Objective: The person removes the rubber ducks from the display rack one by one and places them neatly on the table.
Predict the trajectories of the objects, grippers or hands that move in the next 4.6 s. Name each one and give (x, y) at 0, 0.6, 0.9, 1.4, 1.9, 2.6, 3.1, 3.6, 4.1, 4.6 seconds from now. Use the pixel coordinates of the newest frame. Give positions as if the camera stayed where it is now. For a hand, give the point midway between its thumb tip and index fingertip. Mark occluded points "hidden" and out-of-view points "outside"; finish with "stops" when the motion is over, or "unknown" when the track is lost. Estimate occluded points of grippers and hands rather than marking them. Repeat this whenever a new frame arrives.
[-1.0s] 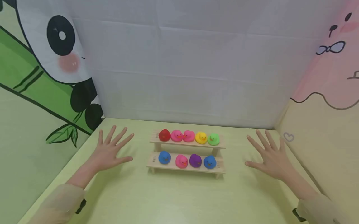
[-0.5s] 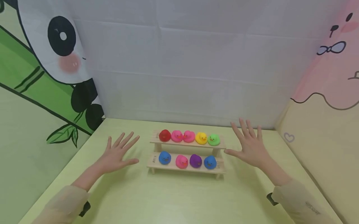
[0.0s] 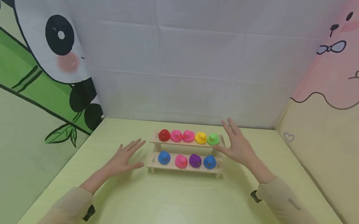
green rubber duck: (213, 139) (213, 139) (213, 139) (213, 139) (214, 139) (216, 139) (230, 134) (230, 144) (229, 150) (229, 149)
left hand: (140, 152) (144, 153) (146, 156) stops
right hand: (213, 133) (206, 134) (207, 135) (205, 137) (205, 136) (209, 137) (225, 133) (225, 142) (224, 147) (224, 147)

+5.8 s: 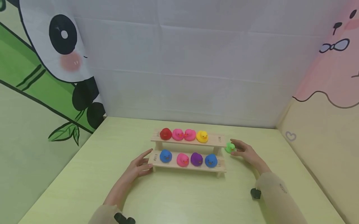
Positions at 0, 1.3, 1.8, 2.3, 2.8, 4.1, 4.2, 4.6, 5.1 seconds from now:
yellow rubber duck: (203, 137) (203, 137) (203, 137) (202, 136) (202, 136) (228, 129) (232, 130) (243, 136) (245, 145)
right hand: (225, 145) (207, 123) (198, 130) (196, 134) (196, 135) (222, 127) (227, 129) (238, 135) (239, 143)

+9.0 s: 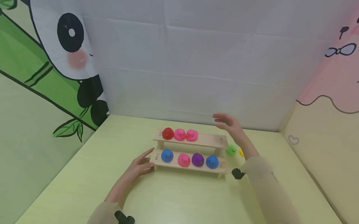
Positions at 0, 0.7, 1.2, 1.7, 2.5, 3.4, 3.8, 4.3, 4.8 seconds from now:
pink rubber duck: (192, 135) (192, 135) (192, 135) (191, 136) (193, 135) (195, 134) (195, 136) (212, 139) (239, 138)
right hand: (210, 119) (191, 124) (184, 131) (183, 134) (185, 133) (189, 132) (189, 134) (207, 138) (233, 136)

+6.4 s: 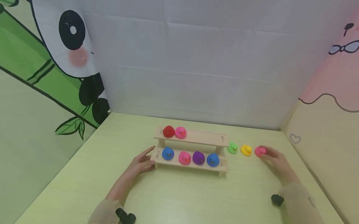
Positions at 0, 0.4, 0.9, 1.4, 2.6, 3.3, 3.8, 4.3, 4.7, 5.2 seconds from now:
right hand: (254, 149) (254, 150) (255, 150) (255, 150) (247, 132) (208, 112) (185, 115) (179, 124) (176, 131) (177, 130)

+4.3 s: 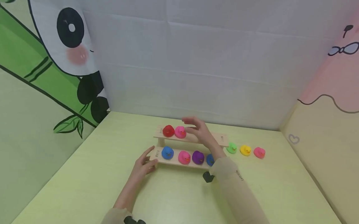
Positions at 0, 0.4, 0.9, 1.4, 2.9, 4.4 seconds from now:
pink rubber duck: (180, 132) (180, 132) (181, 130) (182, 130) (227, 144) (233, 163)
right hand: (178, 124) (175, 130) (176, 130) (177, 128) (222, 143) (228, 161)

